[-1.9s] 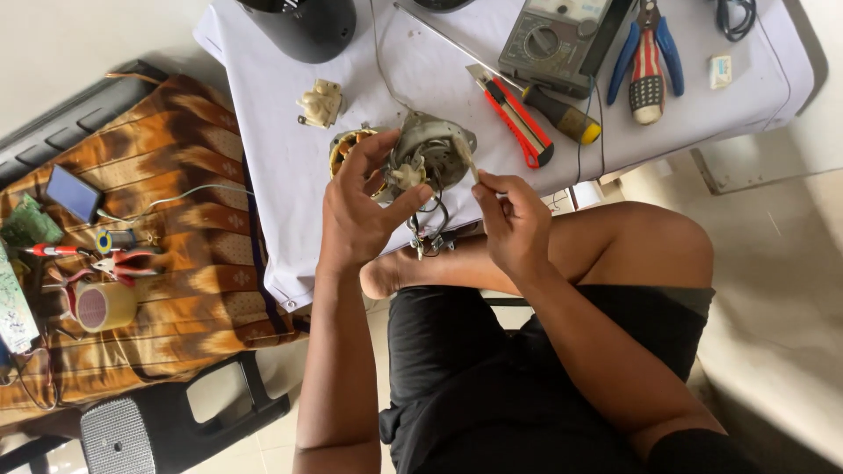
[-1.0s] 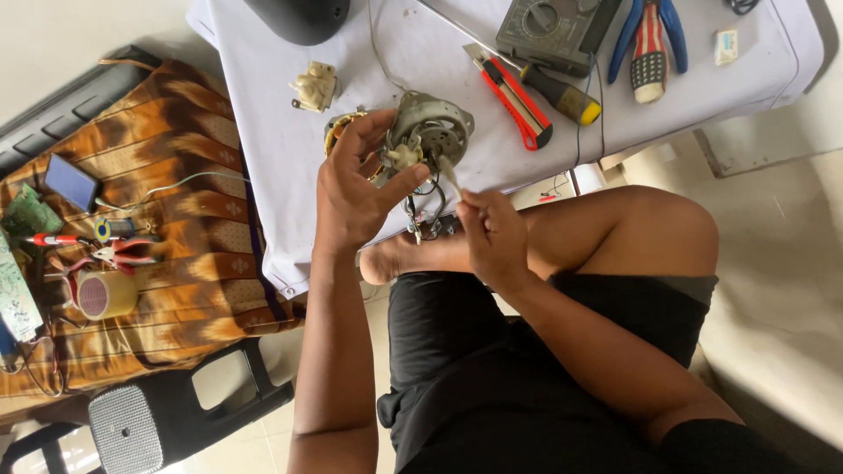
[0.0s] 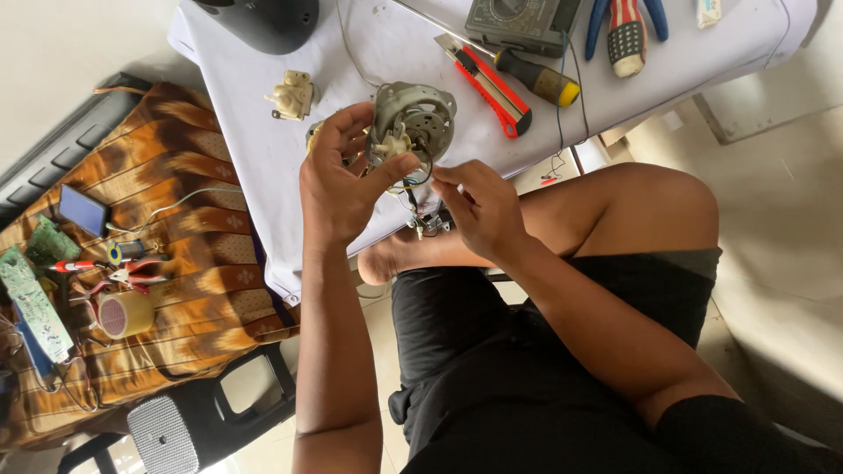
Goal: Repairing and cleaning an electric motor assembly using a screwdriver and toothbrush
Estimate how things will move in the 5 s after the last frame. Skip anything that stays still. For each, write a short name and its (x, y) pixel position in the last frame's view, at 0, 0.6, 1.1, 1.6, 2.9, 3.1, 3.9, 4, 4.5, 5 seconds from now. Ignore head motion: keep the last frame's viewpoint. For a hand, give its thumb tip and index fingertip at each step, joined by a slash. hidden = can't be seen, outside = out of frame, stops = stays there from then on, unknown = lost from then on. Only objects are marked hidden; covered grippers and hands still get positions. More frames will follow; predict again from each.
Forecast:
white and pink toothbrush: (432, 178) (445, 180) (449, 190) (428, 185) (458, 185) (452, 191) (461, 151) (453, 155) (459, 149) (451, 133)
right hand: (434, 183)/(435, 176) (460, 190)/(458, 182) (462, 198)/(458, 192) (442, 191)/(438, 184) (464, 199)/(468, 197) (461, 200)/(464, 206) (468, 167)/(471, 166) (461, 173)/(463, 171) (467, 168)/(468, 162) (448, 148)/(450, 141)

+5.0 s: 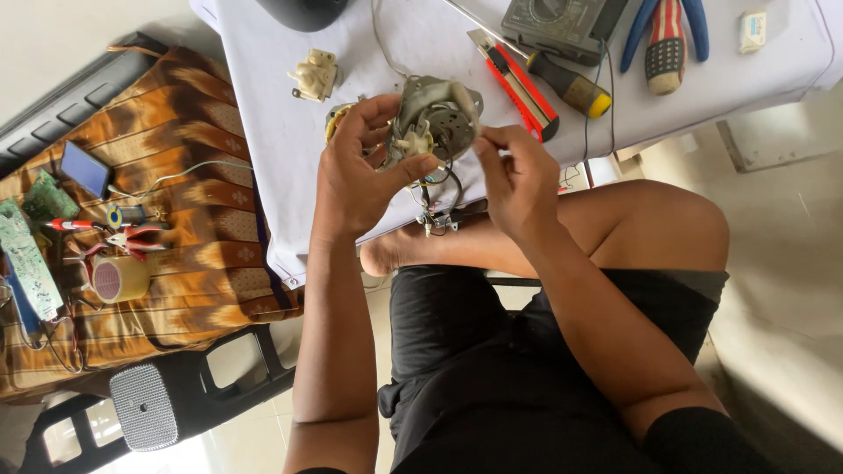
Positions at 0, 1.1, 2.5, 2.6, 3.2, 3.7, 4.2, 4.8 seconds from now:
grey metal motor housing with gearbox and wires: (436, 121) (418, 140) (426, 122) (430, 122) (431, 123) (429, 128) (428, 125) (412, 137)
white and pink toothbrush: (478, 129) (452, 207) (458, 183) (448, 193) (481, 158) (486, 151) (508, 147) outside
left hand: (440, 162)/(395, 102) (416, 175)/(398, 97) (434, 164)/(390, 101) (434, 163)/(391, 101) (433, 167)/(389, 103) (426, 173)/(386, 103) (423, 174)/(386, 107) (416, 181)/(379, 108)
right hand: (474, 144)/(476, 137) (481, 166)/(475, 185) (467, 195)/(463, 201) (458, 200)/(456, 208) (488, 176)/(485, 175) (502, 160)/(491, 161) (523, 158)/(521, 156) (677, 18)/outside

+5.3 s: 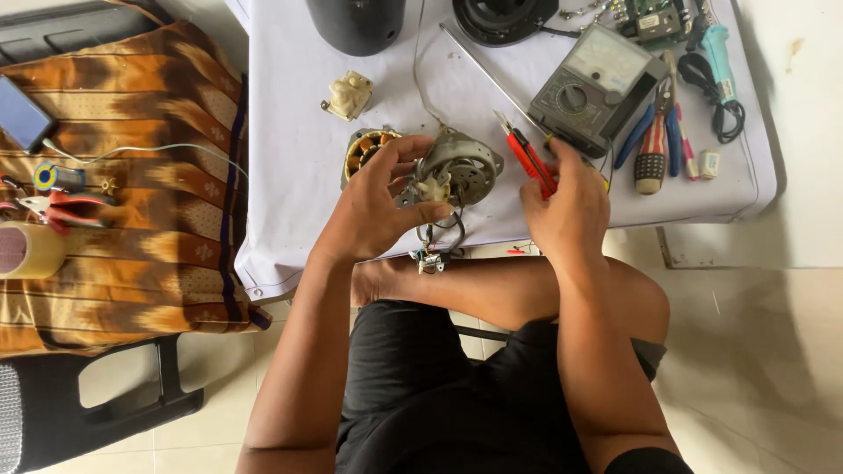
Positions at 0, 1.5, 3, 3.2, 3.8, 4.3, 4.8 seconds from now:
grey metal motor housing with gearbox and wires: (457, 170) (455, 165) (469, 190) stops
red utility knife: (529, 158) (539, 219) (545, 216) stops
left hand: (451, 210)/(427, 139) (459, 173)/(447, 122) (466, 220)/(464, 163) stops
right hand: (537, 182)/(555, 144) (536, 204)/(537, 191) (522, 201)/(526, 201) stops

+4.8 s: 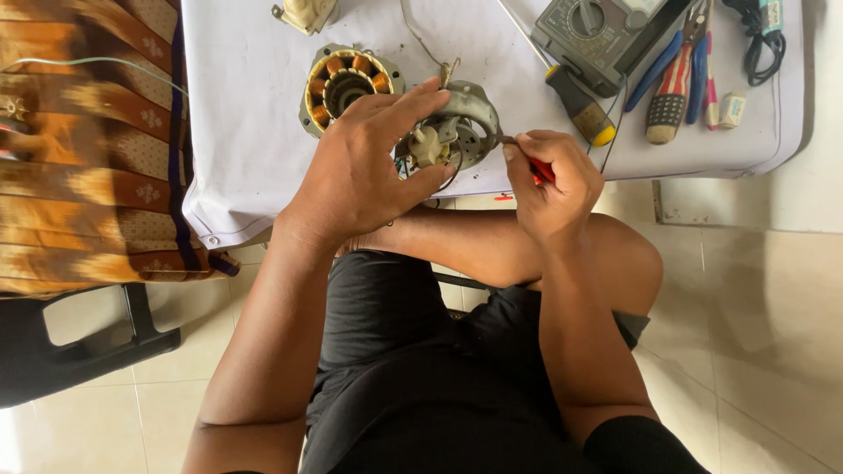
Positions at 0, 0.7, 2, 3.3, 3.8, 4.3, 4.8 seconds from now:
red utility knife: (539, 166) (529, 168) (532, 156) (545, 137) (548, 132) (545, 151) (544, 155)
right hand: (510, 146)/(517, 150) (506, 148)/(511, 150) (505, 132)/(513, 137) (506, 124)/(516, 125) (506, 117)/(518, 119) (506, 134)/(517, 136) (511, 131)/(516, 143)

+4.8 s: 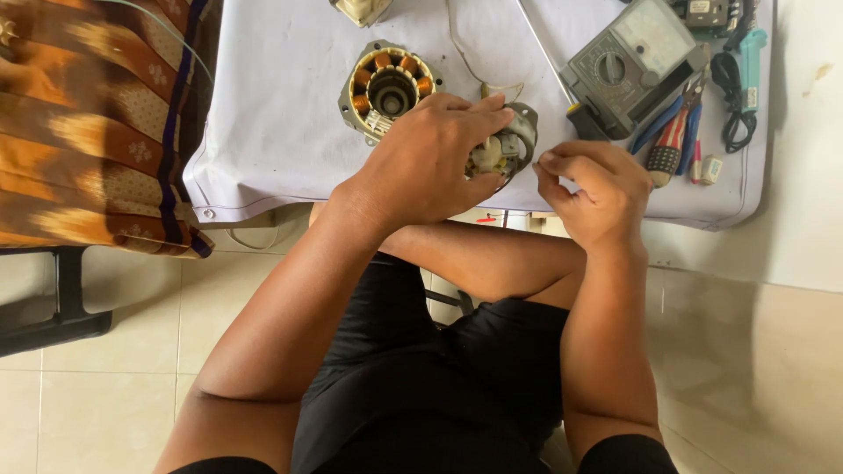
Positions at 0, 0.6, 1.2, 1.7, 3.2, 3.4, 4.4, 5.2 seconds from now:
red utility knife: (573, 179) (585, 165) (577, 179) (598, 161) (527, 214) (523, 213) (520, 218) (524, 212)
right hand: (545, 153)/(550, 163) (557, 142)/(564, 150) (548, 158)/(557, 162) (562, 140)/(574, 150) (545, 176)/(556, 181) (535, 180)/(546, 180) (518, 190)/(529, 194) (527, 181)/(534, 185)

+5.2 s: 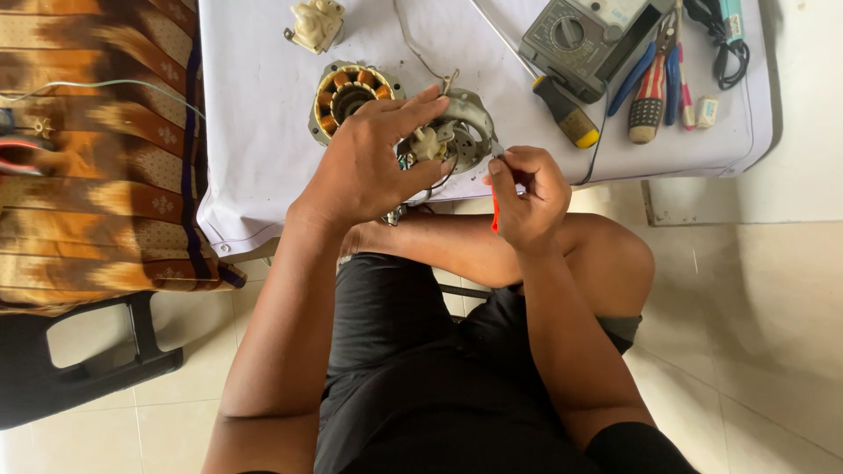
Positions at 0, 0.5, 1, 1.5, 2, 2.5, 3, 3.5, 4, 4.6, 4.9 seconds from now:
red utility knife: (499, 194) (516, 183) (516, 183) (523, 178) (521, 181) stops

